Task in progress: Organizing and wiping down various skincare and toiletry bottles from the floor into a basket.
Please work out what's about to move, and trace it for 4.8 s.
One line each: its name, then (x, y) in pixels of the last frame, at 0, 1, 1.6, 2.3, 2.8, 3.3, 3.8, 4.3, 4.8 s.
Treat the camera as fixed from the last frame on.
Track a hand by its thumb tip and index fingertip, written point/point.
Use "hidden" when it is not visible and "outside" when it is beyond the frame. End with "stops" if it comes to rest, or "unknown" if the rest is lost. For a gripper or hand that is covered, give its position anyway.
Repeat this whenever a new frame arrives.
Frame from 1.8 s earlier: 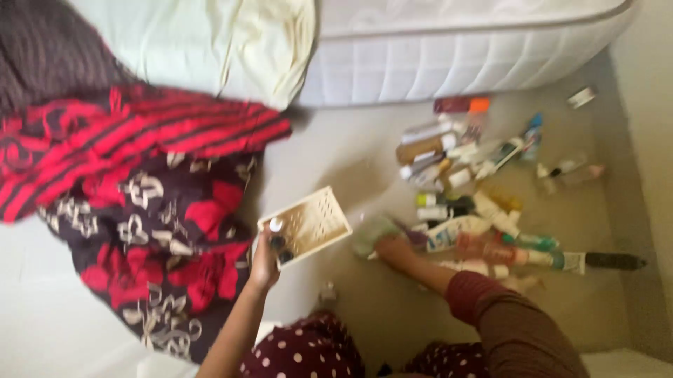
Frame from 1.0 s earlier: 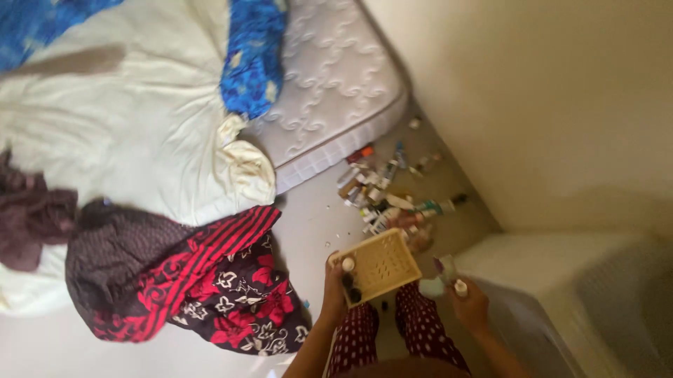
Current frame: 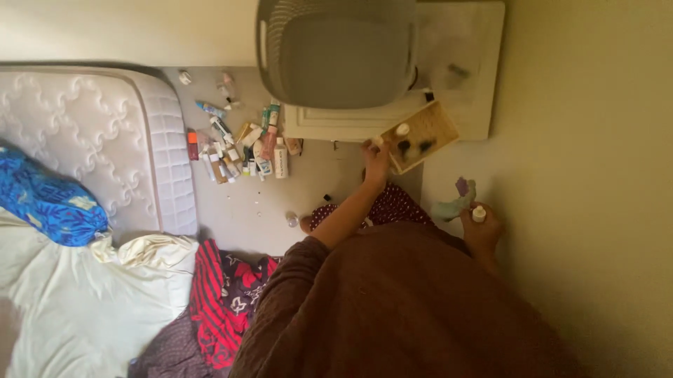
small beige plastic basket: (417, 138) (420, 113) stops
green and purple cloth: (454, 202) (387, 160) (245, 190) (200, 262) (265, 255) (241, 280) (267, 251) (240, 292) (241, 278)
clear dropper bottle with white cap and label: (478, 215) (416, 176) (286, 202) (259, 236) (239, 260) (240, 261) (260, 251) (236, 266) (231, 283)
dark dropper bottle with black cap: (404, 147) (400, 117) stops
dark dropper bottle with white label: (426, 146) (428, 114) stops
left hand: (387, 139)/(373, 137) (386, 190)/(381, 165) (298, 230)/(266, 213) (241, 250)/(238, 231) (239, 270)/(229, 249) (238, 260)/(243, 240) (242, 256)/(263, 237) (228, 272)/(251, 248) (244, 284)/(217, 266)
right hand: (463, 208)/(471, 204) (395, 184)/(398, 176) (268, 215)/(264, 206) (234, 252)/(211, 249) (234, 211)/(240, 218) (230, 263)/(219, 257) (261, 243)/(251, 232) (238, 277)/(220, 271) (239, 262)/(228, 254)

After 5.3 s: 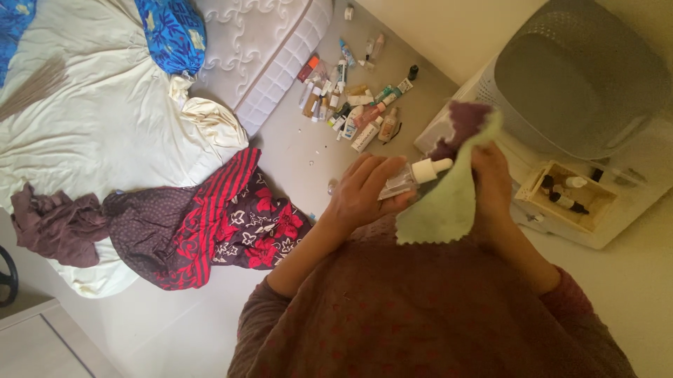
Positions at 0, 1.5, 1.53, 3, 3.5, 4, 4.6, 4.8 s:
small beige plastic basket: (568, 197) (568, 197) (568, 197) (568, 197) (569, 214) (557, 217) (563, 214) (563, 214)
green and purple cloth: (452, 178) (436, 181) (436, 178) (559, 260) (616, 251) (582, 244) (587, 277) (587, 275)
clear dropper bottle with white cap and label: (410, 177) (405, 186) (405, 186) (551, 217) (614, 238) (569, 203) stops
dark dropper bottle with black cap: (549, 187) (549, 187) (549, 187) (549, 187) (549, 187) (547, 202) stops
dark dropper bottle with white label: (569, 204) (569, 204) (569, 204) (569, 204) (569, 204) (557, 209) (544, 215) (544, 215)
left hand: (412, 192)/(398, 160) (395, 182)/(420, 179) (395, 183)/(421, 178) (551, 222)/(554, 218) (566, 215)/(566, 200) (551, 208)/(550, 191) (542, 209)/(546, 198) (541, 209)/(545, 198)
right hand: (464, 155)/(453, 145) (437, 177)/(430, 167) (437, 175)/(429, 167) (565, 255)/(588, 242) (600, 229)/(623, 226) (562, 212)/(582, 202) (566, 234)/(565, 229) (563, 231)/(564, 230)

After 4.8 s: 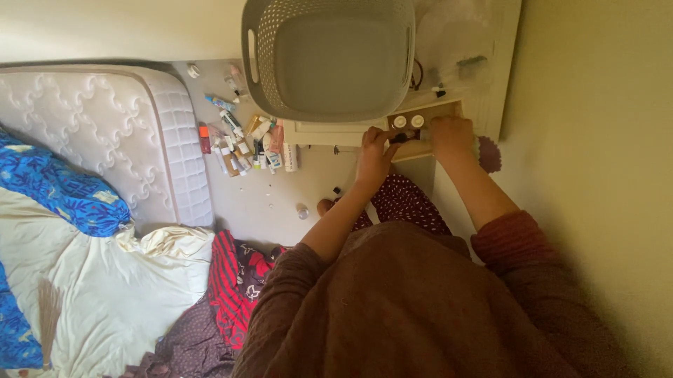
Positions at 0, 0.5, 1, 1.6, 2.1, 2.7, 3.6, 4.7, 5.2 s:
green and purple cloth: (486, 154) (422, 130) (419, 134) (305, 210) (245, 262) (241, 239) (228, 107) (210, 142) (181, 183)
dropper bottle of amber serum: hidden hidden hidden hidden hidden hidden (208, 176) (208, 176) (200, 198)
dark dropper bottle with black cap: (399, 138) (396, 136) (400, 133) (382, 135) (382, 135) hidden hidden hidden hidden
dark dropper bottle with white label: (415, 134) (410, 134) (408, 137) (390, 132) (390, 132) hidden hidden hidden hidden
left hand: (398, 144)/(393, 133) (399, 143)/(396, 135) (400, 146)/(394, 129) (316, 225)/(311, 208) (236, 273)/(242, 266) (215, 237)/(215, 234) (268, 199)/(264, 197) (270, 220)/(268, 218) (222, 210)/(208, 212)
right hand: (440, 134)/(441, 133) (419, 145)/(428, 124) (412, 144)/(421, 131) (290, 197)/(289, 195) (260, 263)/(239, 245) (247, 232)/(254, 229) (232, 106)/(228, 104) (221, 155)/(218, 158) (192, 187)/(189, 192)

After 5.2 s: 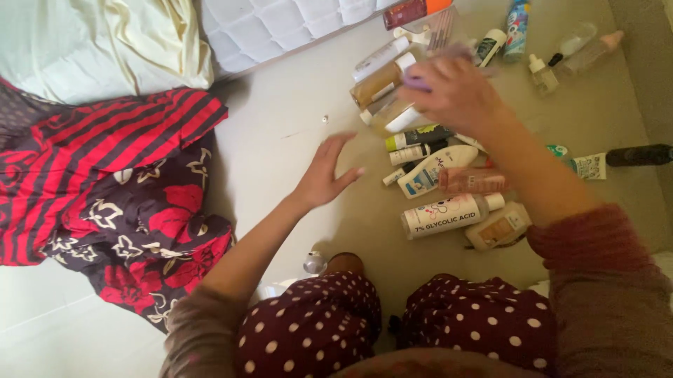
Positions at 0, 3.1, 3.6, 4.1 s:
dropper bottle of amber serum: (387, 113) (253, 179) stops
small round glass bottle: (314, 261) (314, 261) (309, 263) (290, 262)
left hand: (362, 172)/(353, 136) (325, 227)/(317, 219) (316, 275)/(311, 253) (292, 271)/(292, 250)

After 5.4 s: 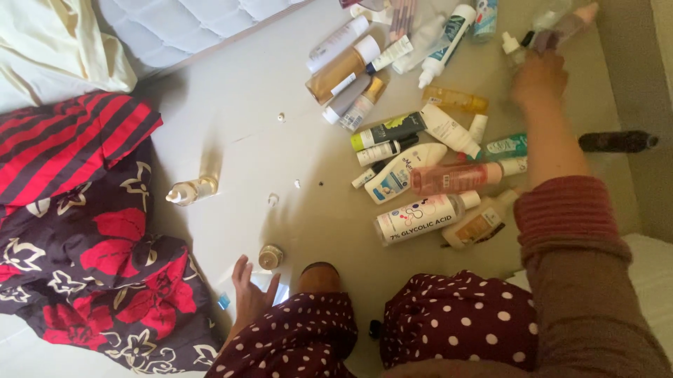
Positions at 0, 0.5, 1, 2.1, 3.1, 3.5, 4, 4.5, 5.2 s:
green and purple cloth: (545, 42) (551, 36) (374, 211) (336, 287) (355, 271) (356, 297) (380, 278) (360, 279) (359, 285)
frosted dropper bottle with white cap: (514, 48) (539, 21) (353, 233) (321, 290) (338, 275) (336, 284) (346, 278) (342, 270) (339, 256)
left hand: (279, 276)/(253, 259) (285, 243)/(247, 223) (360, 256)/(350, 196) (318, 274)/(336, 285) (338, 295)/(339, 259) (346, 299)/(349, 265) (347, 301)/(350, 260) (346, 289)/(343, 249) (346, 276)/(331, 243)
right hand: (520, 67)/(537, 43) (521, 57)/(538, 40) (355, 266)/(362, 224) (347, 298)/(329, 284) (383, 296)/(359, 254) (374, 297)/(358, 287) (398, 277)/(374, 249) (378, 293)/(355, 275) (376, 293)/(361, 280)

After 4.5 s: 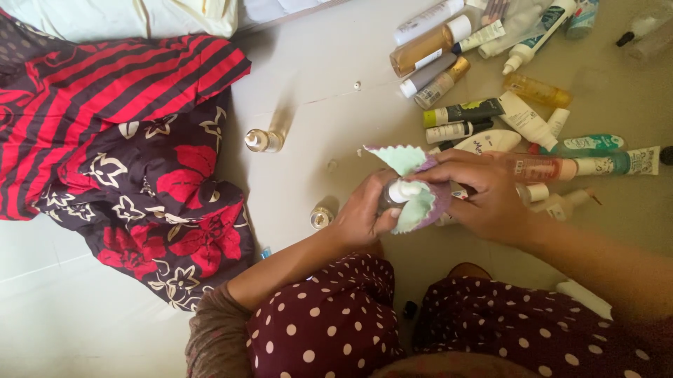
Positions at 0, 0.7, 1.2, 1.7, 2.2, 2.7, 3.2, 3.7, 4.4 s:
green and purple cloth: (416, 185) (418, 183) (430, 171) (403, 187) (402, 192) (404, 182) (431, 157) outside hidden
frosted dropper bottle with white cap: (395, 194) (394, 180) (385, 176) (381, 195) (370, 178) (387, 199) (385, 177) hidden hidden
left hand: (398, 210)/(396, 177) (398, 200)/(388, 166) (399, 201)/(390, 164) (402, 209)/(389, 188) (395, 200)/(381, 168) (404, 217)/(390, 181) (410, 193)/(380, 157) unknown
right hand: (430, 200)/(414, 178) (431, 192)/(421, 175) (412, 192)/(406, 155) (397, 191)/(394, 178) (400, 172)/(377, 160) (401, 161)/(391, 173) (420, 166)/(404, 144) outside/(501, 357) unknown

